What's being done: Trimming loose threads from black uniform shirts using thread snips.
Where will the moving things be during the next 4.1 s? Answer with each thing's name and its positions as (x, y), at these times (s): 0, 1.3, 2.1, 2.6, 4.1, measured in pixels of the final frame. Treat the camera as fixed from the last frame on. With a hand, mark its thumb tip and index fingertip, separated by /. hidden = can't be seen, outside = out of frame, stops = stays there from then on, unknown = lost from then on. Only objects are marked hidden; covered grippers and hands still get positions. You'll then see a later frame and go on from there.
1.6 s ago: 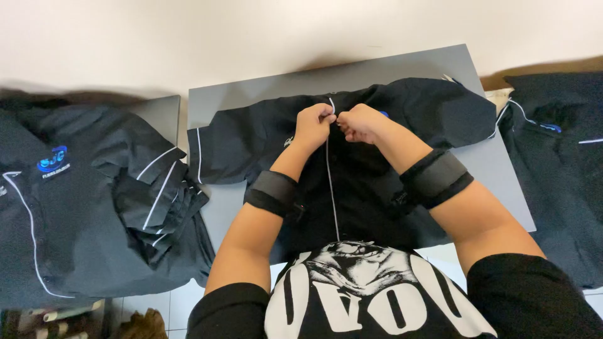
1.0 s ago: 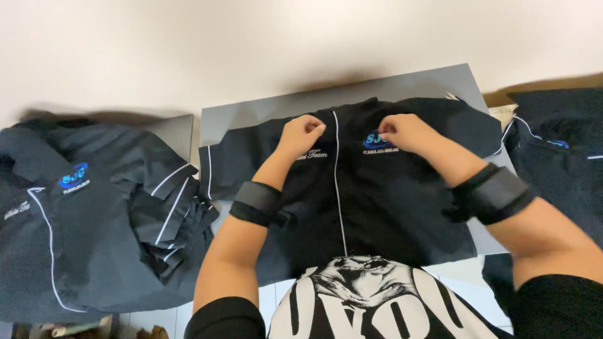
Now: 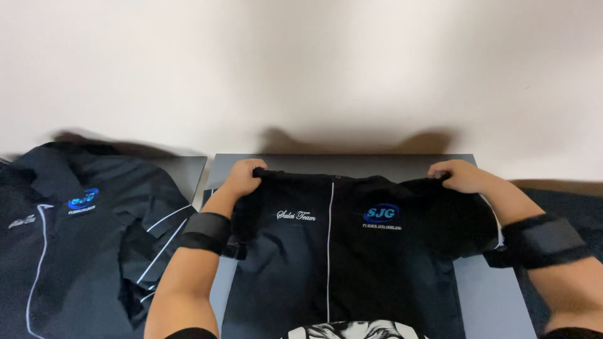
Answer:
black buttoned uniform shirt: (339, 254) outside outside (43, 234) hidden
left hand: (259, 179)/(264, 171) outside outside outside (297, 245)/(310, 242)
right hand: (446, 185)/(429, 179) (289, 287)/(255, 293) (108, 308)/(44, 313) (111, 130)/(71, 123) outside

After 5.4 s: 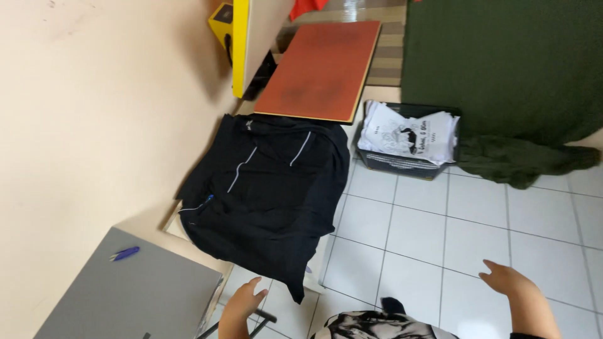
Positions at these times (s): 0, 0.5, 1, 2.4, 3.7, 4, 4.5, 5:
black unbuttoned uniform shirt: (264, 198) (264, 198) (264, 198) (293, 200) (288, 190) (286, 195) (286, 192) (293, 194)
left hand: (266, 290)/(258, 278) (266, 288)/(258, 280) (277, 263)/(268, 257) (298, 245)/(289, 239) (298, 250)/(289, 245) (302, 252)/(293, 248) (303, 253)/(295, 248) (309, 237)/(303, 230)
right hand: (480, 274)/(485, 261) (379, 193)/(373, 183) (305, 161)/(300, 154) (304, 178)/(287, 168) (298, 145)/(294, 136) (298, 148)/(298, 140) (301, 140)/(297, 138) (318, 164)/(315, 165)

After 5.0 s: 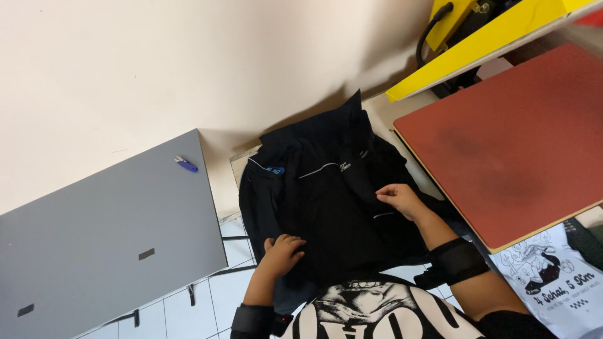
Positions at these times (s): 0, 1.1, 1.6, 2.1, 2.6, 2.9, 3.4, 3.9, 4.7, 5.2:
black unbuttoned uniform shirt: (325, 202) (339, 191) (340, 194) (323, 195) (290, 202) (279, 206) (273, 207) (276, 202) (333, 247) outside
left hand: (300, 254)/(302, 242) (355, 190)/(352, 192) (310, 192)/(304, 191) (272, 207)/(271, 201) (175, 245)/(183, 240) (254, 263)/(257, 261) (268, 319)/(274, 320) (239, 297)/(245, 298) (305, 328)/(304, 324) outside
right hand: (378, 197)/(375, 194) (405, 195)/(397, 196) (413, 181)/(416, 173) (379, 197)/(354, 186) (358, 191)/(355, 181) (308, 188)/(303, 176) (274, 157)/(255, 153) (281, 146)/(285, 141) (371, 236)/(385, 234) (431, 294)/(475, 285)

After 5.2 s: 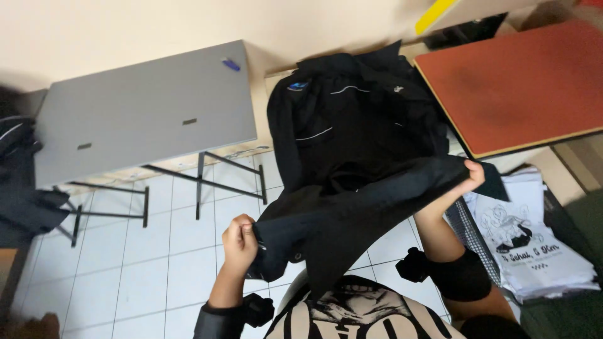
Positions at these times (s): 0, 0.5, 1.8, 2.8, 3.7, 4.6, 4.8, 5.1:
black unbuttoned uniform shirt: (353, 217) (294, 239) (119, 161) (171, 140) (168, 149) (178, 147) (178, 147) (174, 151)
left hand: (249, 218)/(249, 220) (180, 304)/(148, 295) outside (95, 206)/(83, 183) outside (81, 209)/(71, 196) (81, 208)/(63, 196) (107, 218)/(89, 219)
right hand: (420, 165)/(460, 160) (333, 177)/(335, 174) (135, 58)/(126, 38) (184, 117)/(166, 114) (197, 130)/(188, 124) (208, 122)/(205, 113) (210, 115)/(211, 110) (156, 109)/(156, 100)

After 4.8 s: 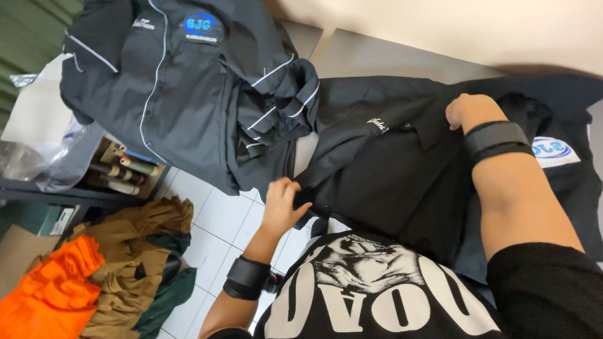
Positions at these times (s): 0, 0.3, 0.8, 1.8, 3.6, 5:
black unbuttoned uniform shirt: (424, 169) (421, 176) (420, 157) (443, 170) (441, 177) (397, 170)
blue thread snips: outside outside outside outside hidden (253, 219)
left hand: (309, 207)/(298, 185) (321, 222)/(303, 214) (310, 209)/(304, 208) (310, 220)/(316, 202) (316, 193)/(315, 191) (304, 182)/(304, 180)
right hand: (453, 126)/(456, 118) (401, 97)/(404, 82) (425, 51)/(434, 37) (472, 103)/(466, 98) unknown

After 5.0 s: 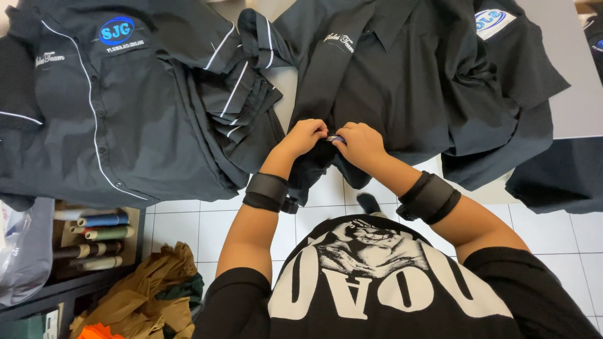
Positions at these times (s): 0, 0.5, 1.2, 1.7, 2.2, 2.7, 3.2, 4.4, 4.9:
black unbuttoned uniform shirt: (415, 85) (417, 85) (416, 94) (440, 86) (437, 75) (429, 72) (426, 64) (429, 60) (451, 69)
blue thread snips: (336, 138) (336, 137) (451, 141) (443, 158) (521, 90) (517, 83) (518, 60) (516, 38) (535, 47)
left hand: (325, 133)/(324, 132) (326, 131)/(325, 129) (303, 196)/(296, 194) (341, 170)/(355, 157) (346, 119)/(350, 99) (326, 115)/(335, 94) (312, 100)/(313, 95) (334, 123)/(338, 109) (349, 115)/(352, 103)
right hand: (334, 143)/(338, 137) (335, 141)/(339, 138) (438, 144)/(448, 135) (432, 161)/(438, 150) (504, 100)/(519, 99) (504, 95)/(526, 80) (506, 72)/(526, 57) (503, 47)/(520, 33) (517, 62)/(534, 54)

